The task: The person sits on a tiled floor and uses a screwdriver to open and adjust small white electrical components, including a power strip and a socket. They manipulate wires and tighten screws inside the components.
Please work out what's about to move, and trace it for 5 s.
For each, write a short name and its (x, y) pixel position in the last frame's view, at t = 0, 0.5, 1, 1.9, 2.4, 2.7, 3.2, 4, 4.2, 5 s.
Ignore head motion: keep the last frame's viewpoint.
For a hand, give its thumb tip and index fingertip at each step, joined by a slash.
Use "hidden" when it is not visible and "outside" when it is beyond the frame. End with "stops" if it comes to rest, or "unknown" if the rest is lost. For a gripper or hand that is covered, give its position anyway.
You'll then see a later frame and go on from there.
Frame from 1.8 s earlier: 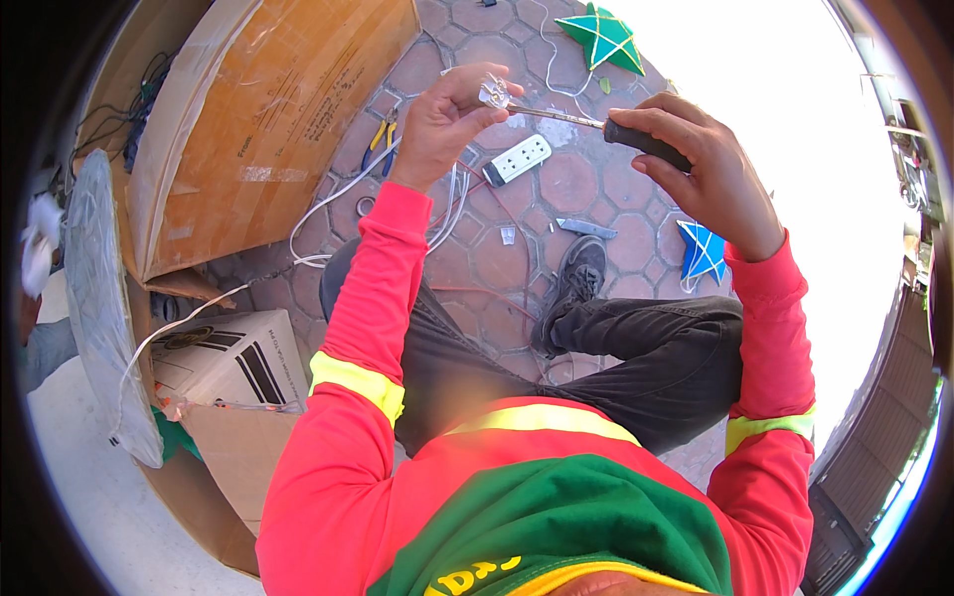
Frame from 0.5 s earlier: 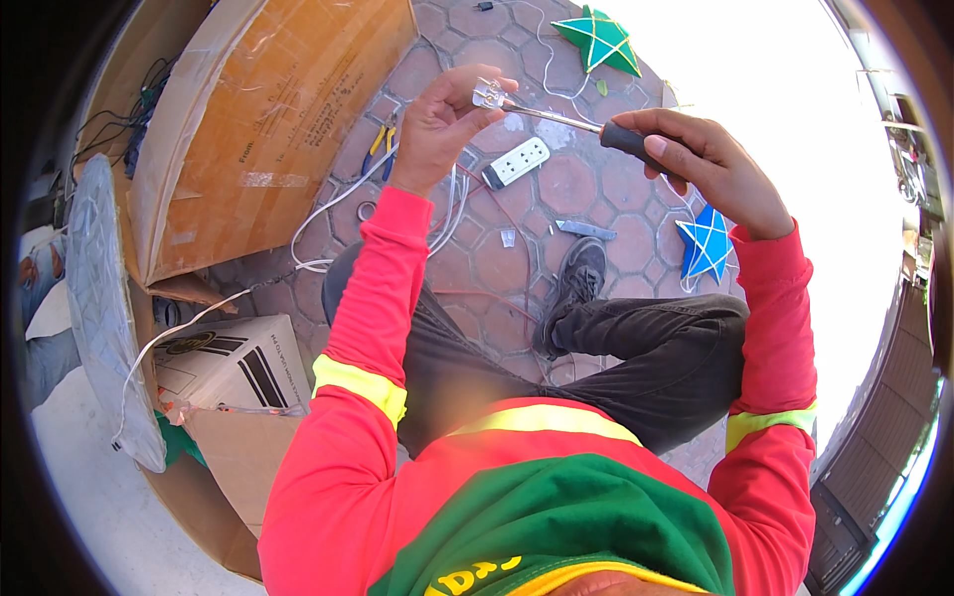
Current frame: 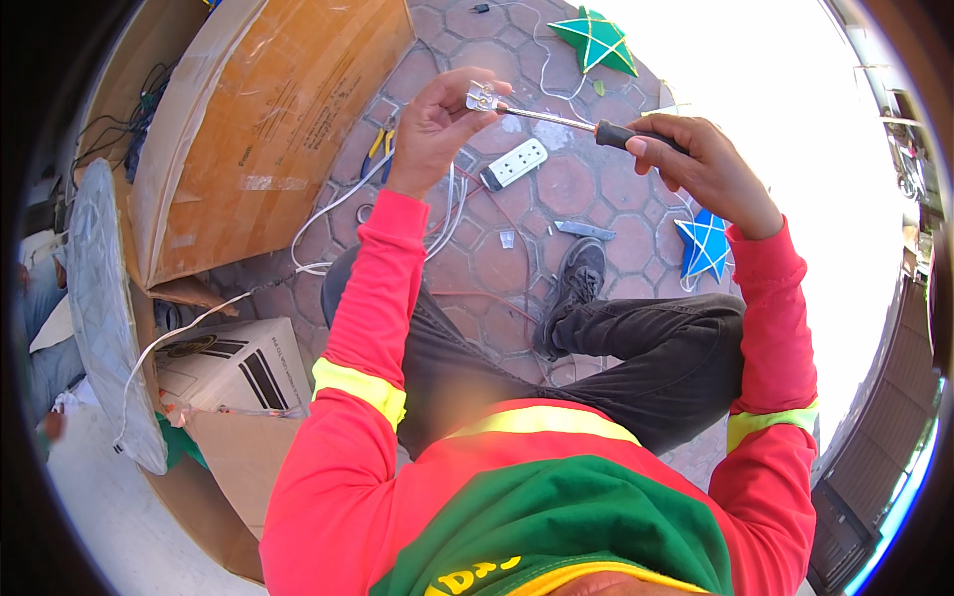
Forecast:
black and orange screwdriver: (605, 133) (618, 114) (612, 109) (613, 111) (613, 107) (616, 107) (616, 106) (617, 104) (619, 106) (624, 106)
right hand: (649, 154)/(621, 133) (655, 135)/(654, 112) (651, 126)/(647, 110) (650, 130)/(642, 98) (654, 124)/(648, 94) (654, 123)/(650, 97) (659, 126)/(648, 95) (662, 122)/(656, 100) (664, 121)/(659, 104) (660, 116)/(647, 89)

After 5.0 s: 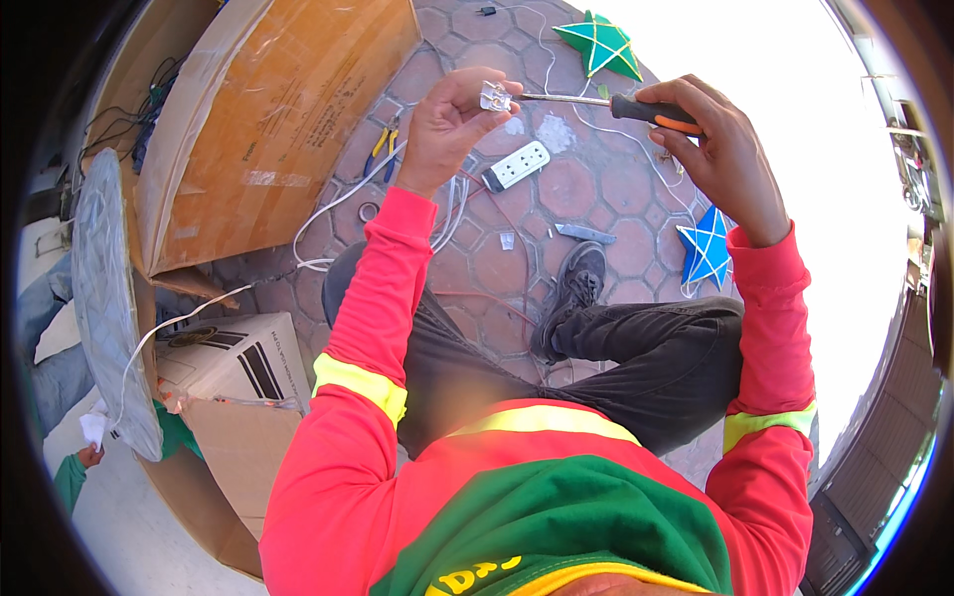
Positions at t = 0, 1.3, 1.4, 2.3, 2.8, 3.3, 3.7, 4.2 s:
small white electrical socket component: (496, 97) (497, 98) (498, 99) (501, 101) (503, 103) (504, 104) (506, 105) (554, 126)
left hand: (504, 115)/(499, 75) (509, 118)/(506, 78) (509, 119)/(507, 79) (510, 121)/(510, 81) (512, 123)/(510, 81) (513, 124)/(512, 82) (515, 124)/(514, 83) (562, 148)/(556, 105)
right hand: (654, 117)/(642, 91) (654, 133)/(650, 105) (656, 145)/(647, 111) (654, 126)/(638, 85) (654, 135)/(637, 91) (654, 140)/(636, 94) (649, 139)/(646, 122) (605, 118)/(615, 115)

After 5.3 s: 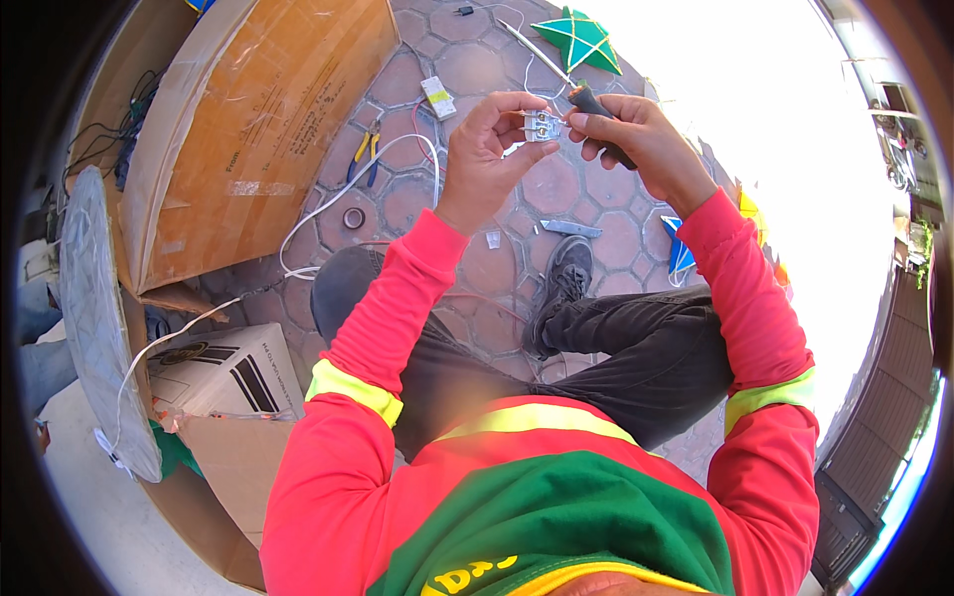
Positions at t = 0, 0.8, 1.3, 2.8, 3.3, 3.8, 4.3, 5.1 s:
black and orange screwdriver: (575, 92) (567, 101) (567, 100) (598, 113) (596, 114) (592, 109) (597, 112) (605, 109)
small white electrical socket component: (541, 127) (557, 147) (552, 142) (477, 91) stops
left hand: (555, 150)/(541, 107) (553, 154)/(566, 126) (561, 158)/(553, 123) (491, 102)/(475, 73) stops
right hand: (579, 117)/(571, 126) (570, 129)/(569, 126) (566, 123)/(570, 127) (624, 113)/(610, 110) (621, 117)/(606, 114) (618, 120)/(603, 99) (627, 130)/(617, 106) (635, 97)/(614, 105)

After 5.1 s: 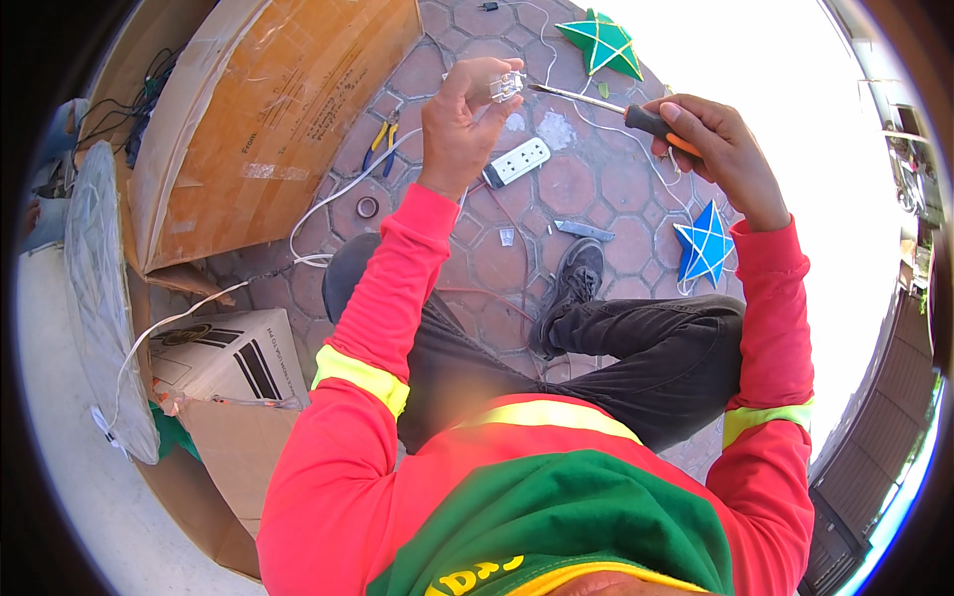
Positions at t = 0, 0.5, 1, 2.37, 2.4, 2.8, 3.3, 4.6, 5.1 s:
right hand: (664, 105)/(641, 111) (661, 105)/(640, 114) (650, 122)/(640, 102) (664, 107)/(645, 118) (663, 107)/(644, 118) (662, 103)/(642, 110) (660, 104)/(638, 110) (653, 136)/(641, 110) (659, 119)/(656, 97)

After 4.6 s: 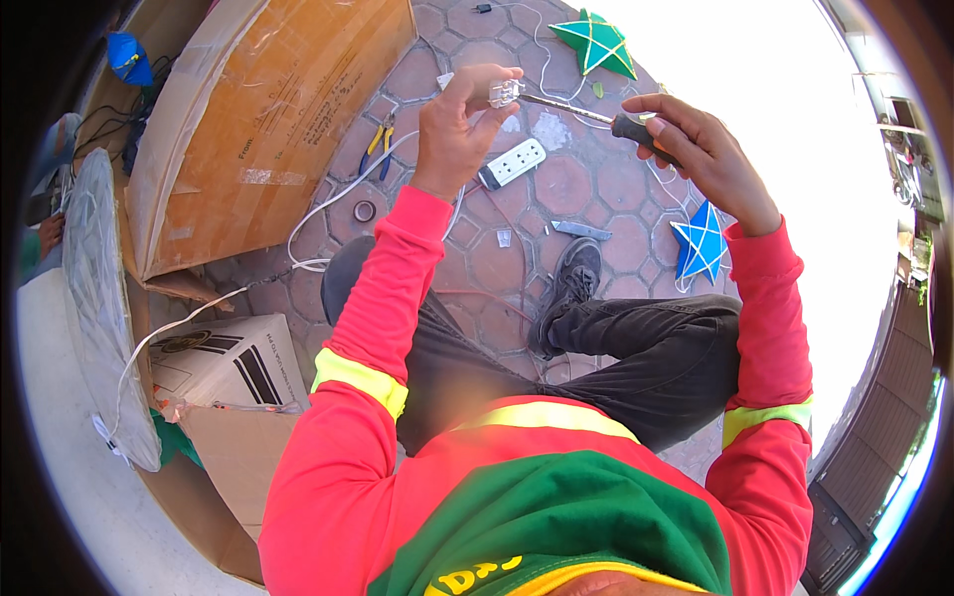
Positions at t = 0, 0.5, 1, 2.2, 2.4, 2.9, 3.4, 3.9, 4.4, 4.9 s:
black and orange screwdriver: (619, 125) (637, 106) (588, 102) (605, 84) (629, 77) (607, 114) stops
small white electrical socket component: (504, 92) (509, 94) (562, 137) (548, 112) (508, 88) (484, 79) (486, 82) stops
left hand: (516, 106)/(507, 75) (524, 110)/(514, 77) (573, 149)/(569, 118) (557, 129)/(542, 93) (523, 103)/(505, 70) (501, 91)/(481, 62) (503, 94)/(484, 65) (502, 93)/(488, 68) stops
right hand: (648, 135)/(635, 109) (654, 117)/(651, 95) (577, 126)/(588, 118) (600, 109)/(597, 104) (629, 108)/(624, 76) (628, 130)/(613, 102) (640, 132)/(620, 123) (622, 133)/(612, 101) (621, 129)/(620, 105) (623, 130)/(628, 109)

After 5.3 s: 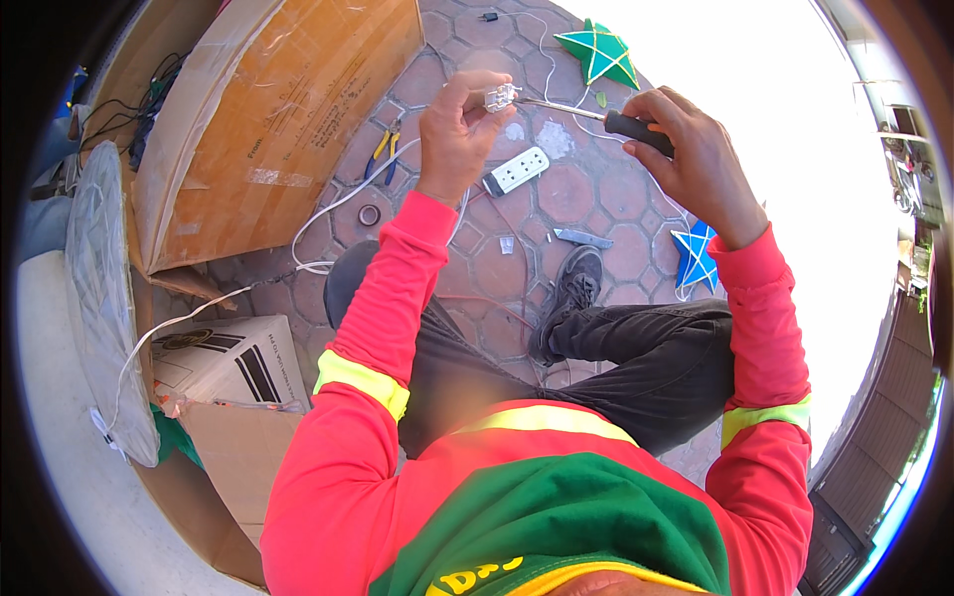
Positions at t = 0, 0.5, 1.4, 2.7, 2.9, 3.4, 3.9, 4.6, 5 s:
black and orange screwdriver: (611, 121) (639, 102) (606, 98) (614, 94) (624, 94) (609, 117) (606, 109) (607, 117) (612, 118)
small white electrical socket component: (499, 97) (517, 106) (571, 150) (558, 133) (509, 101) (486, 91) (489, 93) (493, 99) (499, 100)
left hand: (510, 109)/(499, 81) (533, 121)/(520, 89) (577, 165)/(573, 133) (565, 147)/(555, 114) (528, 117)/(508, 85) (502, 102)/(481, 75) (503, 105)/(484, 76) (506, 108)/(493, 79) (511, 112)/(500, 82)
right hand: (647, 132)/(631, 127) (635, 132)/(642, 117) (586, 135)/(602, 133) (598, 129)/(594, 112) (629, 117)/(628, 81) (628, 134)/(615, 107) (639, 125)/(625, 110) (639, 130)/(624, 121) (633, 136)/(630, 108)

